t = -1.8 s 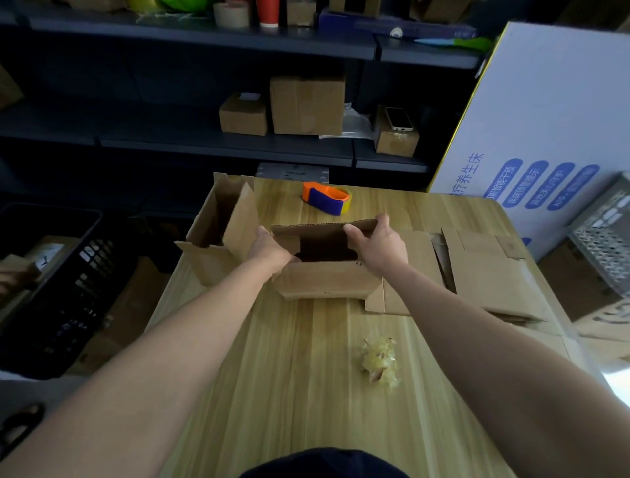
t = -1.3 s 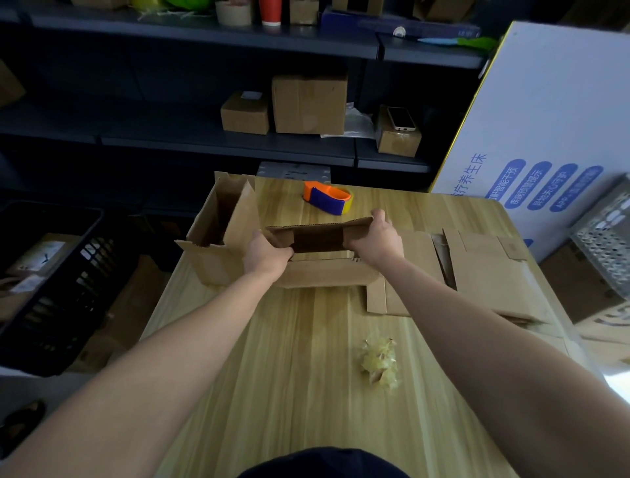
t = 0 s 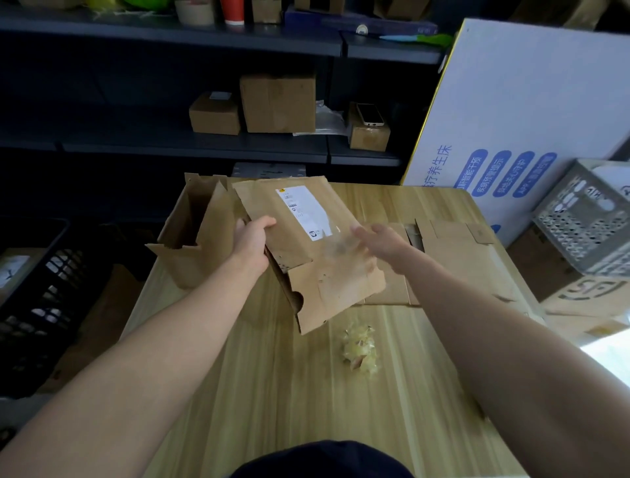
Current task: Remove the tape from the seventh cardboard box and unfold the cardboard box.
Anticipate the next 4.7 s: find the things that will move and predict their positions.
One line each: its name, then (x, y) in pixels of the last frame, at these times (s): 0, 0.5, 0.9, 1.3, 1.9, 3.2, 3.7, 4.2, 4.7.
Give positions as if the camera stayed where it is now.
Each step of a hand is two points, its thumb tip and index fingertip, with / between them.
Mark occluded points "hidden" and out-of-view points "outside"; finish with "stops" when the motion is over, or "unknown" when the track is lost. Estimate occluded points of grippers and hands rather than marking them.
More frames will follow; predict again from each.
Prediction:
cardboard box with large white label: (309, 246) (315, 235) (310, 205) (310, 203) (300, 224) (400, 230) (400, 243) (275, 315) (251, 355)
left hand: (275, 220)/(262, 213) (278, 203)/(267, 202) (261, 198)/(278, 230) (261, 198)/(277, 219) (275, 238)/(266, 230) (361, 236)/(345, 235) (356, 242)/(345, 246) (230, 311)/(211, 314) (213, 353)/(196, 354)
right hand: (353, 224)/(373, 228) (362, 214)/(369, 232) (366, 201)/(367, 212) (364, 198)/(361, 217) (348, 230)/(371, 220) (451, 235)/(450, 238) (448, 243)/(446, 244) (326, 323)/(333, 328) (303, 365)/(310, 375)

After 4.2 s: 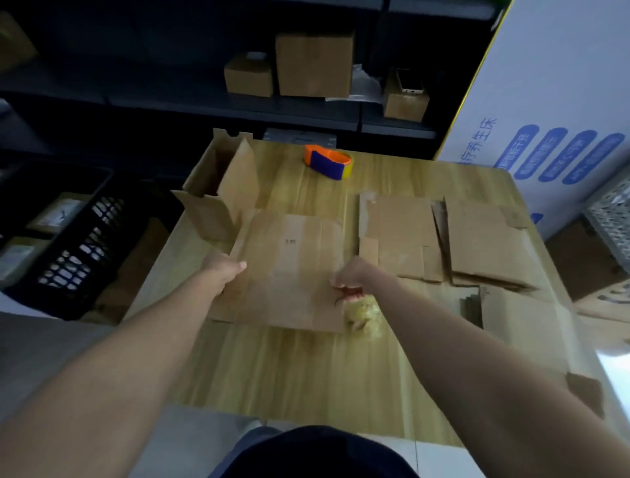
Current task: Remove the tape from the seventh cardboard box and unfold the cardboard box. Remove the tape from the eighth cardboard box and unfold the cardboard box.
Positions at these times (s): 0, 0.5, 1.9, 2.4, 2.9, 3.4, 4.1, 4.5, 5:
cardboard box with large white label: (285, 270) (260, 305) (347, 222) (303, 223) (302, 223) (292, 223) stops
narrow brown cardboard box: (222, 189) (222, 189) (222, 189) (222, 189) (222, 189) (222, 189) (223, 173) (330, 195) (437, 315)
left hand: (244, 262)/(227, 263) (226, 298)/(211, 298) (315, 223)/(299, 218) (275, 228)/(260, 217) (278, 237)/(280, 215) (255, 170)/(265, 165) (186, 150)/(186, 133) (304, 213)/(297, 142) (440, 332)/(449, 249)
right hand: (334, 284)/(340, 289) (308, 321)/(313, 330) (385, 234)/(393, 239) (347, 235)/(347, 238) (330, 245)/(331, 226) (277, 190)/(280, 170) (216, 132)/(220, 133) (367, 153)/(379, 158) (461, 301)/(499, 251)

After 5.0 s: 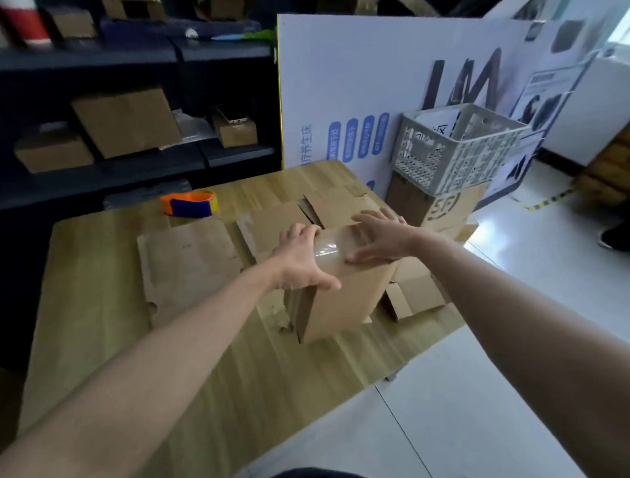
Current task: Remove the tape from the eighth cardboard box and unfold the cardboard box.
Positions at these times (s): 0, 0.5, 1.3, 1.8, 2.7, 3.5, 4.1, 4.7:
narrow brown cardboard box: (340, 281) (344, 303) (348, 268) (375, 312) (366, 336) (365, 336) (362, 335) (363, 330)
left hand: (341, 286)/(320, 227) (354, 296)/(339, 242) (283, 247)/(287, 273) (352, 307)/(349, 293) (347, 313)/(340, 308) (350, 316)/(350, 291) (350, 316)/(352, 303) (349, 311)/(347, 299)
right hand: (345, 258)/(351, 213) (366, 307)/(358, 240) (386, 211)/(391, 227) (390, 272)/(410, 279) (368, 327)/(372, 273) stops

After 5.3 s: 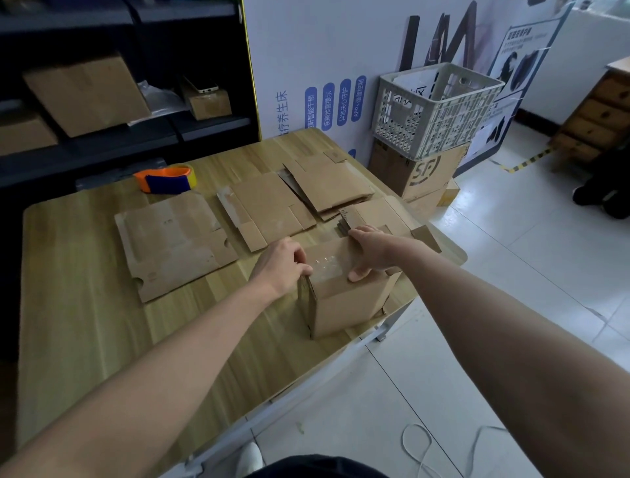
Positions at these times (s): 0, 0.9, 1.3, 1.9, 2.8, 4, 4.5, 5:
narrow brown cardboard box: (345, 284) (341, 273) (336, 251) (354, 272) (357, 268) (352, 270) (345, 272) (310, 264)
strip of clear tape: hidden hidden hidden hidden (332, 243) (293, 279) (299, 268) (288, 227)
left hand: (311, 266)/(305, 263) (325, 253)/(308, 235) (279, 224)/(286, 248) (332, 253)/(322, 235) (322, 244)/(326, 232) (305, 277)/(288, 274) (303, 270)/(305, 270) (284, 228)/(283, 223)
right hand: (350, 277)/(348, 227) (356, 235)/(378, 198) (378, 201)/(395, 195) (363, 227)/(378, 214) (353, 256)/(359, 211) (356, 259)/(348, 215) (337, 290)/(319, 218) (326, 273)/(351, 206)

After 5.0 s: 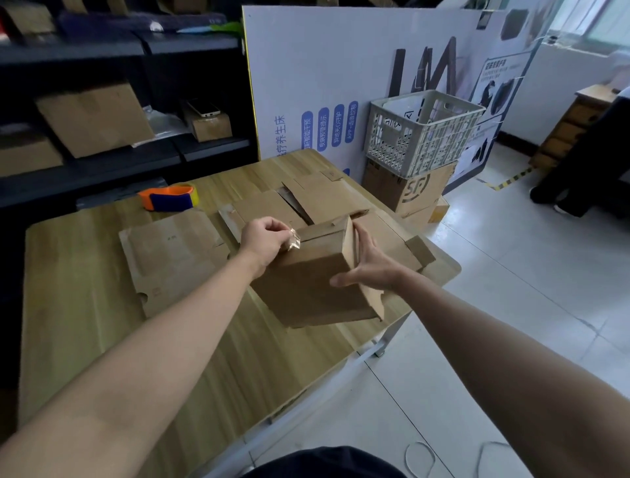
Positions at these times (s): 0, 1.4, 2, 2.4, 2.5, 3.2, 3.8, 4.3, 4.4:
narrow brown cardboard box: (315, 274) (337, 270) (363, 226) (349, 214) (349, 214) (317, 222) (296, 222) (239, 219) (223, 220)
strip of clear tape: (293, 239) (295, 241) (229, 229) (258, 267) (272, 270) (286, 290) hidden hidden hidden
left hand: (290, 240)/(289, 235) (287, 240)/(286, 243) (207, 245)/(212, 242) (246, 254)/(249, 248) (261, 259)/(267, 255) (279, 297)/(280, 286) (281, 289)/(271, 268) (190, 233)/(195, 235) (172, 215)/(168, 224)
right hand: (331, 282)/(351, 219) (354, 284)/(345, 219) (386, 250)/(387, 183) (373, 245)/(377, 180) (372, 246)/(377, 181) (339, 253)/(342, 186) (320, 255)/(322, 188) (267, 251)/(264, 182) (253, 255)/(248, 185)

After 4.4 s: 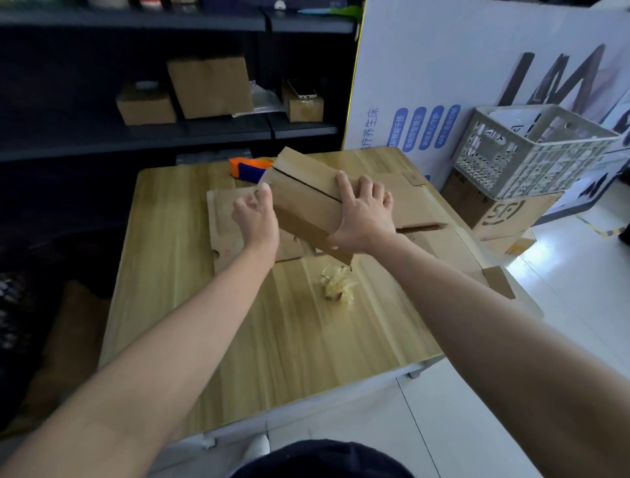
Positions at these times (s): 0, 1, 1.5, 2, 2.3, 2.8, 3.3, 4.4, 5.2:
narrow brown cardboard box: (308, 202) (260, 282) (266, 272) (264, 245) (268, 231) (255, 201) (239, 229) (255, 272) (257, 329)
left hand: (265, 187)/(257, 195) (247, 250)/(211, 239) (243, 244)/(215, 229) (239, 240)/(220, 226) (219, 200)/(218, 210) (196, 190)/(208, 200) (207, 187)/(233, 208) (202, 236)/(196, 241) (235, 346)/(200, 308)
right hand: (328, 243)/(340, 173) (273, 271)/(285, 266) (294, 233)/(299, 253) (286, 215)/(287, 206) (288, 188)/(305, 178) (296, 204)/(307, 195) (289, 250)/(289, 263) (296, 249)/(306, 244) (286, 338)/(309, 303)

